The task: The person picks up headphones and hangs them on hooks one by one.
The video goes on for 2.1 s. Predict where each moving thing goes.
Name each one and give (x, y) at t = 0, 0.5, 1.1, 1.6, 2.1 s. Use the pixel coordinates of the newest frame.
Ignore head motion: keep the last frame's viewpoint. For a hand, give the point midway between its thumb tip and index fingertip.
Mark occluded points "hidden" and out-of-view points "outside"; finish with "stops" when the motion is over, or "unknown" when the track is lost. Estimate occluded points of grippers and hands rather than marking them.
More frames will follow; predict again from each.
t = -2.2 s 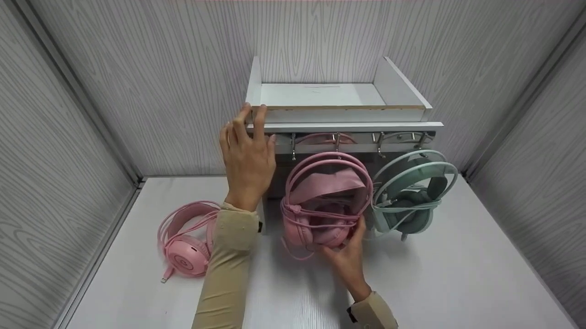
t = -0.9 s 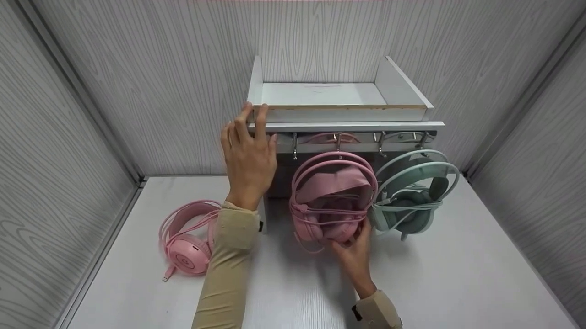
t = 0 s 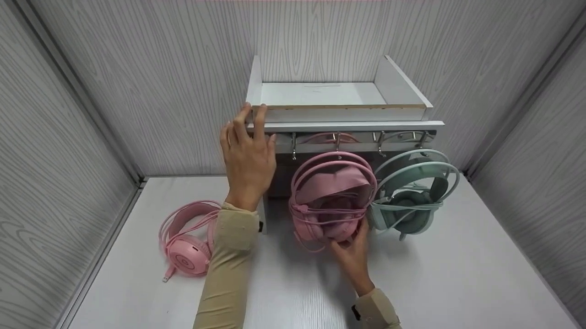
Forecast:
left hand: (266, 116) (266, 118) (257, 153) (240, 193) (217, 222)
right hand: (341, 218) (340, 218) (352, 218) (373, 199) (408, 127)

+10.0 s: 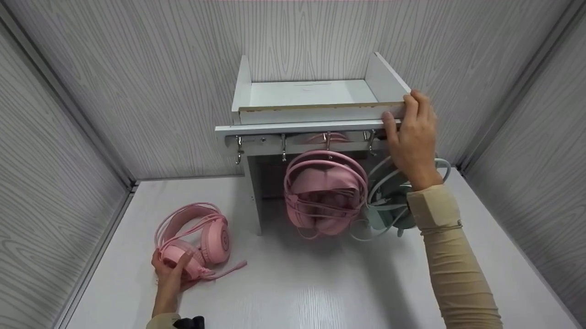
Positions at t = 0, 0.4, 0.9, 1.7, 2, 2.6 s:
pink headphones: (192, 240) (192, 241) (191, 241) (190, 239) (189, 240) (178, 235)

